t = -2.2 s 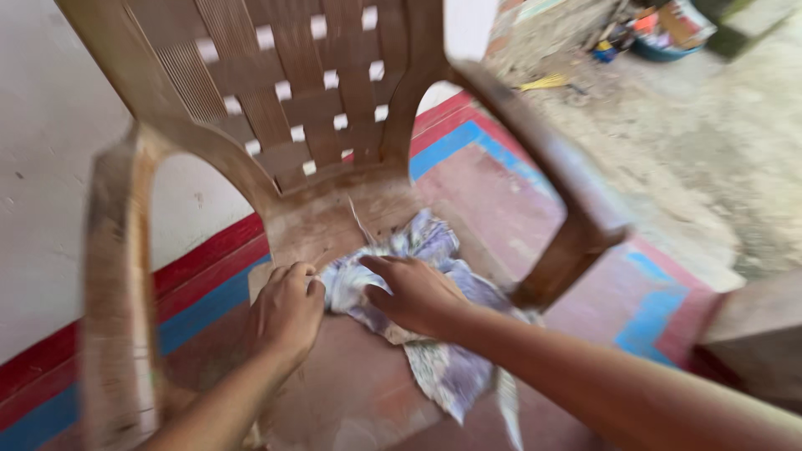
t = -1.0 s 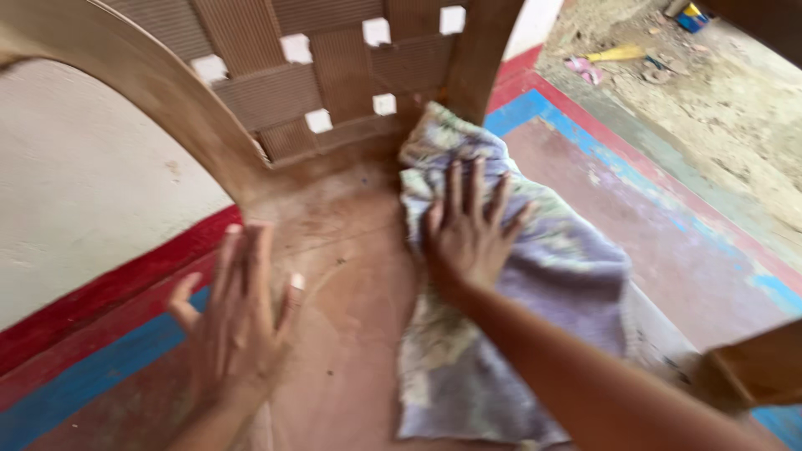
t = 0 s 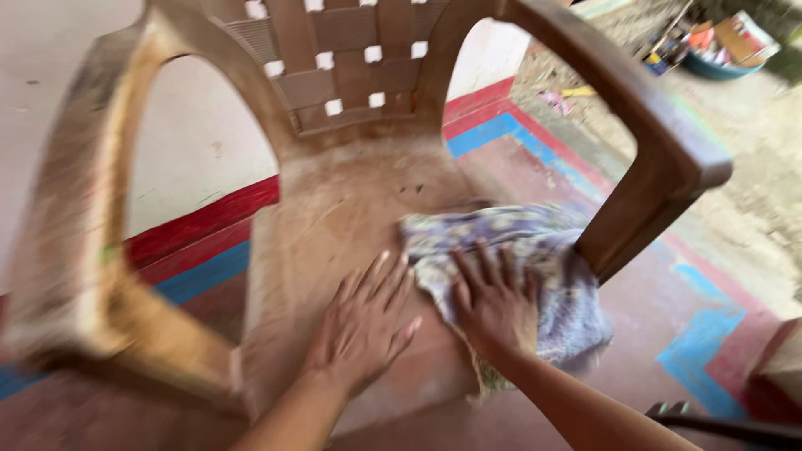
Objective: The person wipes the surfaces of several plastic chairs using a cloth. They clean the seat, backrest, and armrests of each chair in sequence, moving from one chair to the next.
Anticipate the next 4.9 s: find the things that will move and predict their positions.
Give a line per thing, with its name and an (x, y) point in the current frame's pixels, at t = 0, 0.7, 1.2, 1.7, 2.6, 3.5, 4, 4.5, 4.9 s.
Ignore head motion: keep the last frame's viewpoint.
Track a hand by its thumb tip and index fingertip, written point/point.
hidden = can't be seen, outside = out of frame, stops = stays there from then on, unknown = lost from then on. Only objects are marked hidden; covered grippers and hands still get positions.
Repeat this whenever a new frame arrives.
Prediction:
purple floral cloth: (520, 282) (317, 196) (224, 181) (224, 166) (299, 170) (462, 95) (392, 93) (498, 27) (545, 89)
left hand: (414, 326)/(404, 273) (218, 123)/(220, 138) (91, 151)/(187, 145) (84, 139)/(182, 155) (188, 84)/(224, 111) (309, 44)/(303, 82) (269, 52)/(258, 80) unknown
right hand: (450, 284)/(453, 245) (346, 191)/(331, 184) (201, 251)/(191, 167) (201, 229)/(205, 177) (282, 161)/(292, 169) (421, 6)/(430, 25) (359, 22)/(372, 24) outside (590, 30)/(581, 25)

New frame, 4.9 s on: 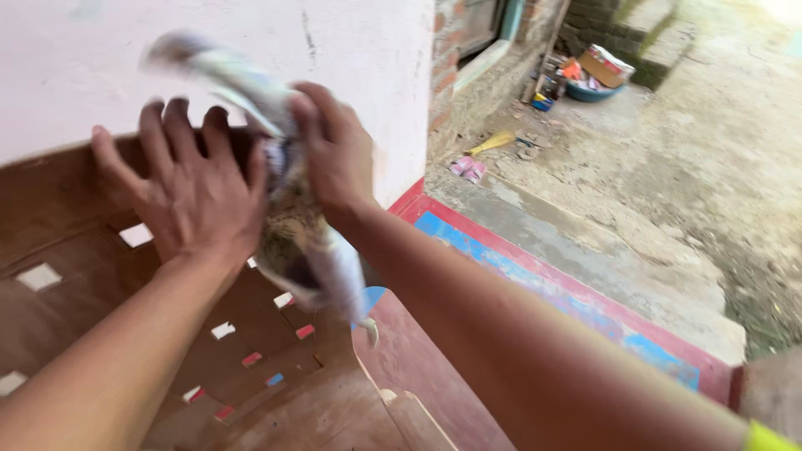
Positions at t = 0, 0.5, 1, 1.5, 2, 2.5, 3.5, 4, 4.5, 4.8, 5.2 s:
purple floral cloth: (288, 194) (348, 205) (316, 243) (295, 346) (322, 419) outside outside outside hidden hidden hidden
brown plastic armchair: (276, 413) (276, 413) (276, 413) (276, 413) (276, 413) (276, 413) outside outside outside outside outside
left hand: (262, 142)/(213, 118) (352, 288)/(358, 214) (328, 367)/(329, 264) outside/(310, 390) outside outside unknown
right hand: (304, 110)/(301, 102) (361, 265)/(361, 220) (337, 313)/(340, 260) outside/(329, 371) outside/(355, 435) outside unknown

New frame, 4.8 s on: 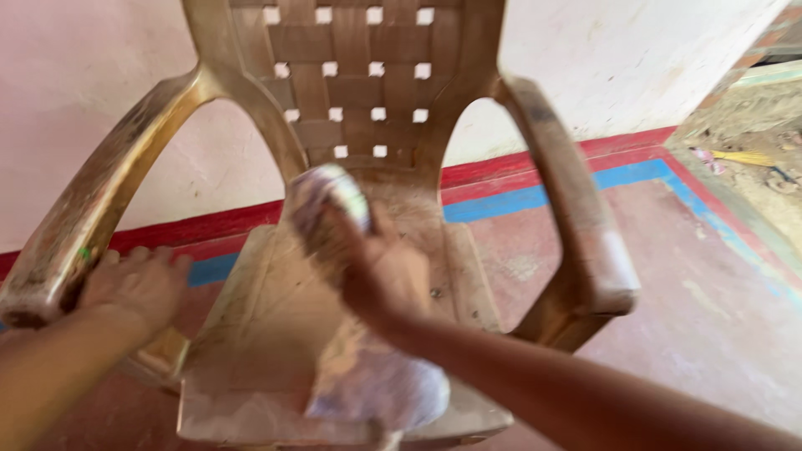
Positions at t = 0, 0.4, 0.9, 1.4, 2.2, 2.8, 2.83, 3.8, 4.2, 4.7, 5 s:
purple floral cloth: (357, 294) (571, 159) (639, 142) (565, 196) (597, 216) (512, 262) (512, 263) (502, 285) (523, 273) (560, 253) (561, 258)
brown plastic armchair: (357, 207) (404, 205) stops
left hand: (167, 296)/(174, 273) (468, 238)/(439, 244) (505, 175)/(492, 188) (582, 229)/(553, 204) (631, 246)/(578, 221) (523, 283)/(483, 233) (520, 285)/(482, 234) (457, 294)/(455, 285) (486, 261)/(488, 253) (538, 259)/(528, 224) (536, 286)/(577, 281)
right hand: (357, 270)/(331, 206) (564, 183)/(598, 87) (672, 135)/(752, 62) (555, 201)/(545, 205) (591, 198)/(575, 196) (518, 238)/(510, 224) (518, 241)/(510, 226) (539, 281)/(532, 250) (562, 254)/(538, 253) (604, 251)/(567, 219) (611, 227)/(595, 184)

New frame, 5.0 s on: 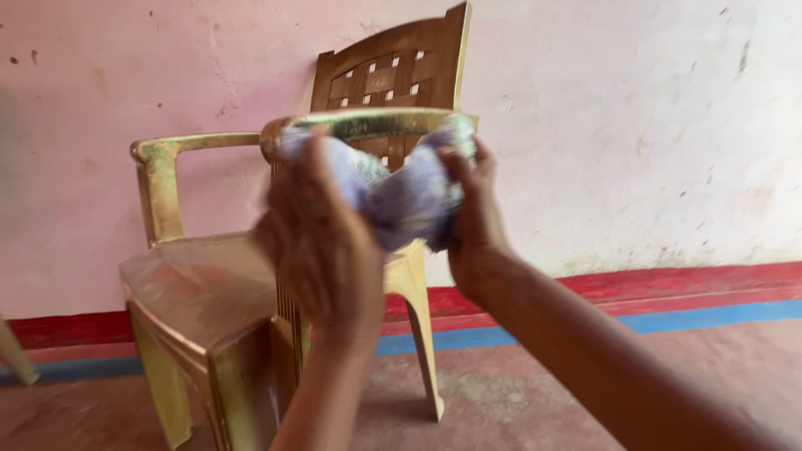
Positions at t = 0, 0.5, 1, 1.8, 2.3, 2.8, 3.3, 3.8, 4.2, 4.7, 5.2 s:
purple floral cloth: (388, 188) (351, 221) (267, 220) (263, 396) (290, 354) (304, 338) outside outside (468, 435) (337, 300) (380, 282)
left hand: (343, 204)/(313, 137) (251, 186)/(250, 182) (161, 183)/(239, 191) (194, 257)/(205, 237) (255, 380)/(238, 309) (167, 395)/(171, 388) outside outside (401, 411)/(392, 369) (267, 343)/(256, 310) (277, 322)/(252, 305)
right hand: (447, 156)/(458, 145) (429, 157)/(446, 186) (240, 214)/(294, 201) (268, 376)/(268, 338) (273, 353)/(304, 284) (259, 424)/(275, 363) outside outside outside/(413, 446) (359, 292)/(359, 238) (373, 289)/(380, 264)

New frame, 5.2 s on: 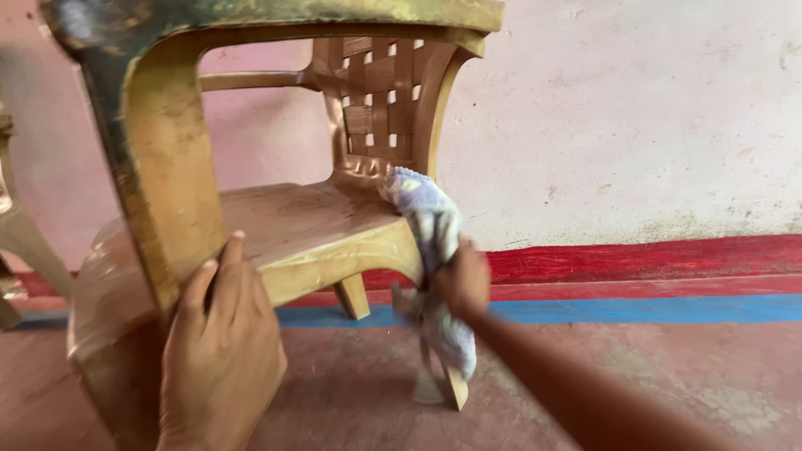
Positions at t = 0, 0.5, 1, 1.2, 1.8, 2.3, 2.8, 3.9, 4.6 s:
purple floral cloth: (432, 263) (321, 238) (300, 260) (233, 276) (408, 314) (394, 320) (388, 288) outside (427, 389)
brown plastic armchair: (294, 219) (294, 219) (294, 219) (294, 219) (294, 219) (294, 219) (294, 219) (294, 219) (303, 257)
left hand: (256, 310)/(227, 287) (226, 304)/(226, 260) (140, 322)/(145, 270) (164, 308)/(149, 283) (307, 325)/(298, 228) (352, 349)/(348, 286) (344, 393)/(372, 377) (416, 334)/(399, 334) (369, 384)/(364, 376)
right hand: (422, 273)/(434, 241) (353, 288)/(331, 212) (286, 299)/(285, 226) (210, 349)/(203, 273) (349, 278)/(346, 252) (400, 348)/(393, 312) (380, 403)/(381, 344) (465, 395)/(459, 352) (426, 331)/(402, 296)

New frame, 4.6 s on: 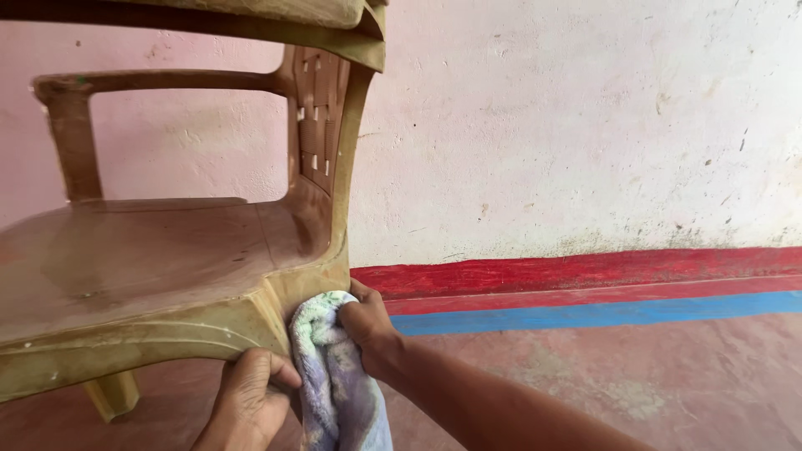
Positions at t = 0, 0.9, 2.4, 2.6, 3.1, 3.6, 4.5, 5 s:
purple floral cloth: (336, 370) (281, 366) (304, 207) outside (306, 287) (266, 128) (340, 224) (294, 261)
brown plastic armchair: (213, 244) (214, 232) (206, 157) (195, 157) (180, 195) (148, 211) (119, 215) (88, 210)
left hand: (283, 368)/(278, 360) (220, 286)/(219, 281) (153, 114)/(229, 98) (136, 95)/(243, 89) (95, 94)/(237, 105) (81, 57)/(138, 41) (155, 10)/(161, 77) (133, 61)/(174, 62)
right hand: (336, 315)/(315, 283) (300, 348)/(281, 305) (285, 118)/(285, 101) (262, 32)/(242, 6) (312, 290)/(314, 243) (205, 169)/(237, 23) (257, 174)/(283, 118) (302, 166)/(300, 135)

